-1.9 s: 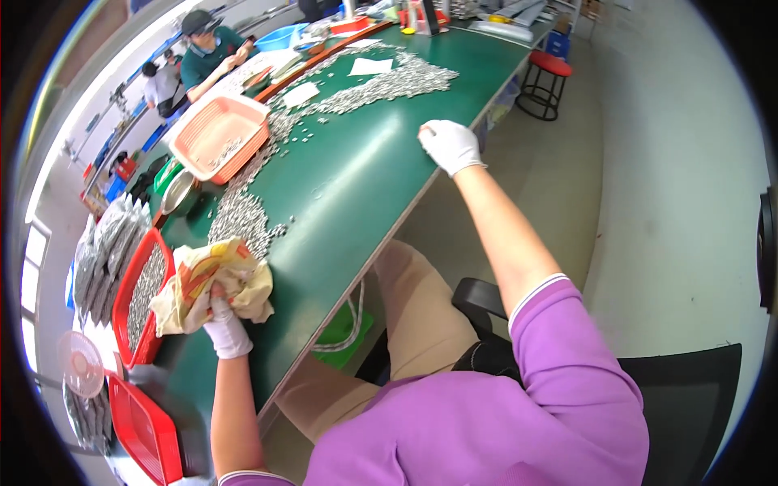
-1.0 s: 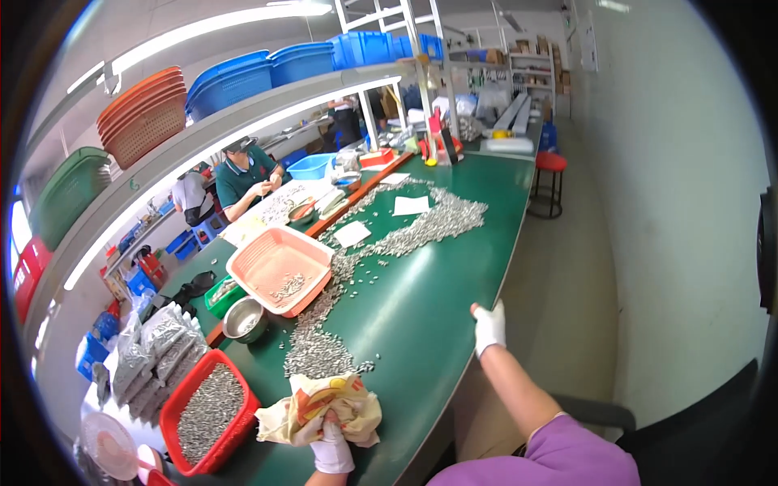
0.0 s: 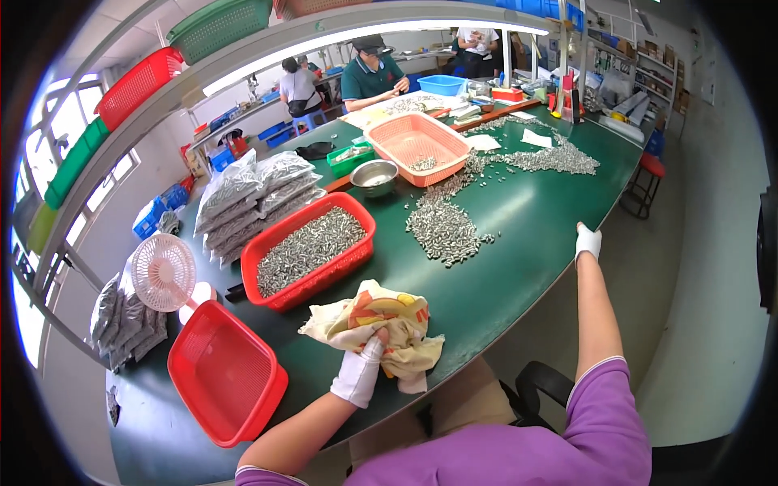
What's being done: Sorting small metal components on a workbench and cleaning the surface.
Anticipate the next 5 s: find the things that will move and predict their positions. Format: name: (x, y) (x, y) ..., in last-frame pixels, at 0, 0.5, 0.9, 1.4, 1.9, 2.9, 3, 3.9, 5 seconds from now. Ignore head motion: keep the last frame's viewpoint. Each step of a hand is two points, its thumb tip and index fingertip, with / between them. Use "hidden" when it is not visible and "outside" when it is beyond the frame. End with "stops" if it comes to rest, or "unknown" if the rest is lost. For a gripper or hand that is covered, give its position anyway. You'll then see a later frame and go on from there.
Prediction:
yellow printed cloth: (374, 326) (359, 310) (465, 190) (517, 190) (517, 188) (552, 200) stops
yellow utility knife: hidden hidden hidden hidden hidden (517, 196) (498, 176) (385, 253) (385, 253)
empty red plastic basket: (226, 372) (226, 372) (226, 372) (226, 372) (226, 372) (226, 372) (226, 372) (208, 365) (156, 405)
left hand: (377, 330)/(378, 315) (369, 333)/(382, 319) (396, 341)/(384, 298) (287, 343)/(278, 323) (396, 315)/(400, 295) (387, 294)/(391, 285) (391, 291)/(396, 283) (414, 305)/(410, 298) (361, 283)/(359, 272)
right hand: (576, 220)/(586, 221) (377, 358)/(358, 302) (482, 219)/(503, 171) (510, 200)/(522, 181) (522, 201)/(527, 189) (517, 204)/(525, 197) (500, 192)/(506, 175) (266, 388)/(249, 381) (350, 361)/(336, 363)

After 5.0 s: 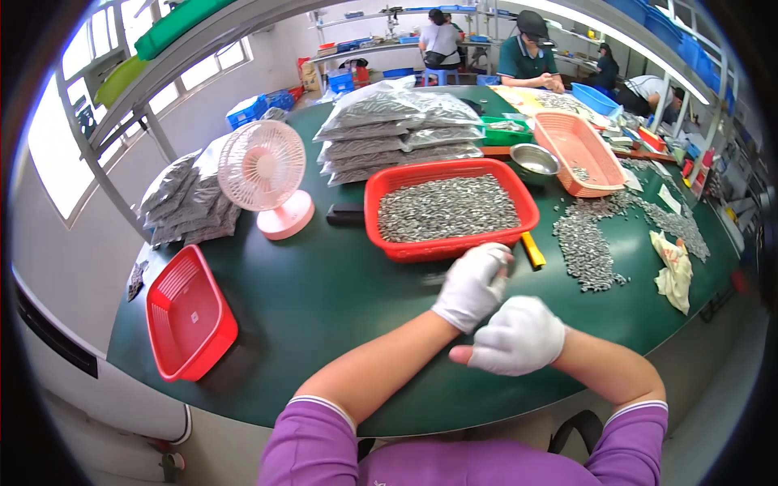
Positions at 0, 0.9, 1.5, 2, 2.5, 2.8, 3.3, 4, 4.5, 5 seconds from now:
yellow printed cloth: (672, 271) (672, 271) (672, 271) (672, 271) (672, 271) (672, 271) (672, 271) (679, 253) (468, 353) (405, 296)
small pink desk fan: (266, 171) (255, 182) (243, 182) (271, 166) (260, 175) stops
left hand: (503, 271)/(508, 259) (257, 209)/(241, 210) (235, 214)/(228, 215) (255, 160)/(262, 156) (522, 306)/(526, 314) (521, 283)/(522, 296) (524, 288)/(528, 299) (535, 299)/(533, 302) (259, 97)/(279, 93) (185, 140)/(196, 132)
right hand: (472, 353)/(461, 353) (473, 370)/(454, 364) (473, 353)/(456, 344) (599, 233)/(600, 226) (571, 245)/(570, 245) (575, 245)/(573, 247) (579, 235)/(584, 230) (684, 269)/(691, 260) (517, 381)/(516, 333) (393, 340)/(381, 316)

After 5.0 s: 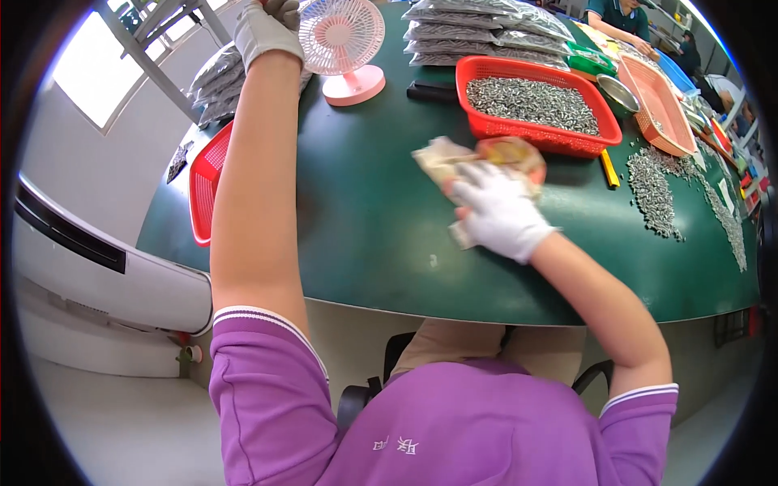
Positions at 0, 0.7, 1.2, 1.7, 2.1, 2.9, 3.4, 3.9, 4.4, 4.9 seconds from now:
yellow printed cloth: (480, 174) (484, 186) (452, 193) (441, 199) (436, 184) (376, 236) (373, 235) (507, 163) (363, 263) (554, 250)
left hand: (244, 4)/outside outside outside outside (350, 46)/(342, 47) (323, 122)/(344, 121) (343, 117)/(339, 119) (338, 111)/(337, 117) (326, 121)/(321, 121) (345, 115)/(344, 110)
right hand: (457, 221)/(448, 193) (491, 220)/(478, 201) (465, 233)/(459, 225) (450, 242)/(444, 237) (453, 221)/(450, 215) (378, 274)/(381, 275) (366, 278)/(367, 275) (501, 195)/(502, 188) (377, 296)/(379, 289) (560, 277)/(562, 267)

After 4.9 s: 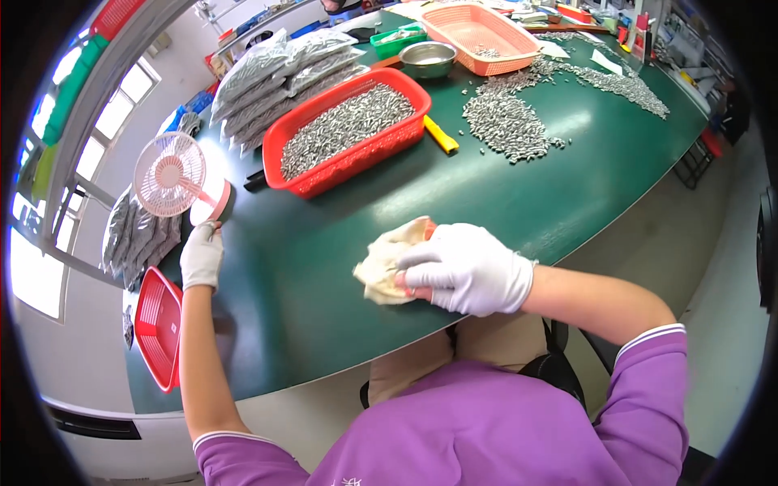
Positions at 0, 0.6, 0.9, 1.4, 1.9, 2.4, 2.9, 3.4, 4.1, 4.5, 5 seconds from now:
yellow printed cloth: (396, 261) (281, 380) (329, 291) (354, 226) (343, 233) (367, 224) (345, 225) (177, 213) (287, 233) (198, 220) (284, 303)
left hand: (216, 229)/(216, 224) (312, 218)/(317, 209) (269, 210)/(302, 193) (308, 195)/(321, 192) (252, 218)/(253, 214) (361, 279)/(354, 266) (325, 201)/(326, 177) (92, 206)/(100, 189) (273, 215)/(258, 196) (116, 197)/(112, 187) (363, 377)/(361, 351)
right hand: (419, 280)/(412, 272) (300, 401)/(299, 394) (316, 267)/(308, 269) (410, 237)/(391, 182) (440, 202)/(438, 164) (437, 179)/(436, 168) (351, 126)/(332, 104) (222, 112)/(212, 107) (206, 142)/(200, 135) (255, 111)/(249, 111) (336, 198)/(329, 199)

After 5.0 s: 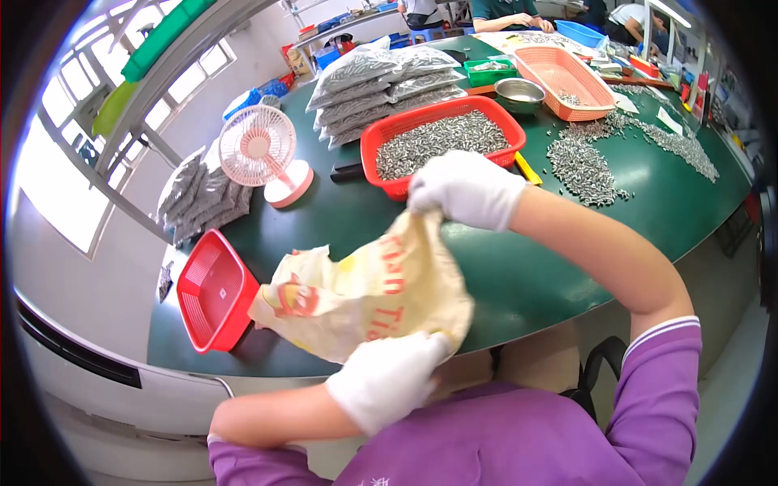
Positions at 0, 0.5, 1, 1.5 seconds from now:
yellow printed cloth: (371, 292) (448, 283) (425, 299) (425, 293)
left hand: (427, 375)/(431, 350) (426, 285)/(428, 255) (307, 282)/(289, 267) (265, 265)/(256, 251)
right hand: (434, 208)/(426, 208) (506, 256)/(485, 221) (506, 361)/(476, 337) (510, 354)/(478, 330)

